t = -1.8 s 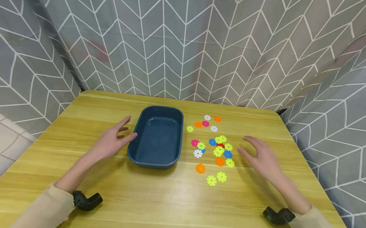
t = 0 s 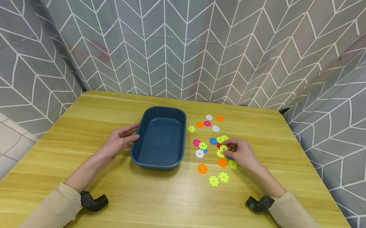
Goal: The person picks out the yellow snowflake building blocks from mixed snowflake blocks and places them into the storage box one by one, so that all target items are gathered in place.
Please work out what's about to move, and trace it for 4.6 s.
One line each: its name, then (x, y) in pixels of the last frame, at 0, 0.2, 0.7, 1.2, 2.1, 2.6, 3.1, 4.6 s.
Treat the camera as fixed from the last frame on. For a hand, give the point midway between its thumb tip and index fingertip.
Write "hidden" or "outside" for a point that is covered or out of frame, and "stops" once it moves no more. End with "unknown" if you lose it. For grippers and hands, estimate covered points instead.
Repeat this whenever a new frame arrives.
yellow snowflake block: (223, 149) (224, 148) (223, 146) (218, 143) (198, 133) (186, 127) (172, 122) (156, 117)
right hand: (222, 150) (222, 149) (223, 146) (219, 140) (199, 130) (186, 124) (172, 119) (156, 115)

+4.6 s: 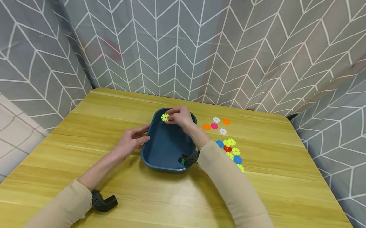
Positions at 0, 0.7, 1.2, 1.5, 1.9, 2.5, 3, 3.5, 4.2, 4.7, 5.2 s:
yellow snowflake block: (165, 117) (164, 123) stops
right hand: (165, 115) (164, 120) (165, 120) (166, 120) (166, 120) (167, 119) (165, 114) (177, 115) (208, 129) (224, 137) (230, 141)

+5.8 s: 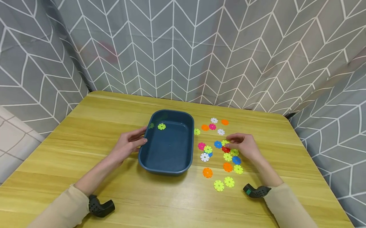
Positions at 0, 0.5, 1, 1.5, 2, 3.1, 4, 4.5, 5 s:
yellow snowflake block: (225, 143) (225, 143) (226, 143) (226, 142) (227, 142) (228, 140) (225, 138) (217, 134) (202, 129)
right hand: (226, 143) (225, 143) (225, 143) (226, 143) (226, 144) (227, 141) (225, 138) (217, 134) (202, 129)

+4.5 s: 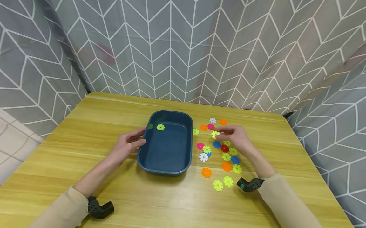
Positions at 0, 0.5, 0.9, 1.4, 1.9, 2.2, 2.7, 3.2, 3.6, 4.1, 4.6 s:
yellow snowflake block: (216, 134) (201, 130) (189, 126) (176, 122) (165, 121) (163, 121) (161, 124) (160, 126) (158, 131) stops
right hand: (215, 134) (200, 129) (189, 125) (176, 120) (165, 119) (163, 120) (161, 122) (160, 125) (159, 128) (158, 131) (159, 131)

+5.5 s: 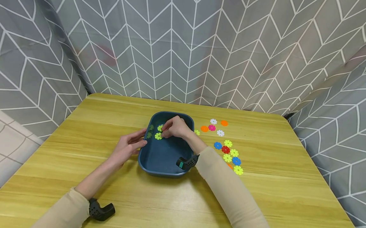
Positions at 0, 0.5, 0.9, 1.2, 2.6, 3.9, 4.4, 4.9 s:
right hand: (160, 134) (160, 134) (159, 129) (160, 125) (219, 135) (231, 141) stops

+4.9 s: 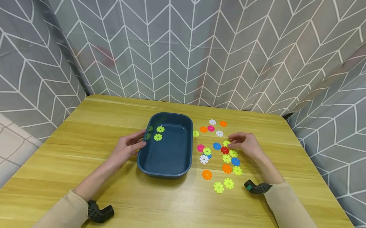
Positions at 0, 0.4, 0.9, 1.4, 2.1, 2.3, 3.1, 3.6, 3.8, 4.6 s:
yellow snowflake block: (227, 144) (227, 143) (228, 143) (229, 143) (230, 141) (230, 141) (228, 140) (217, 134) (213, 132) (204, 131)
right hand: (228, 143) (228, 143) (228, 143) (228, 143) (228, 142) (228, 142) (226, 139) (216, 133) (213, 132) (204, 130)

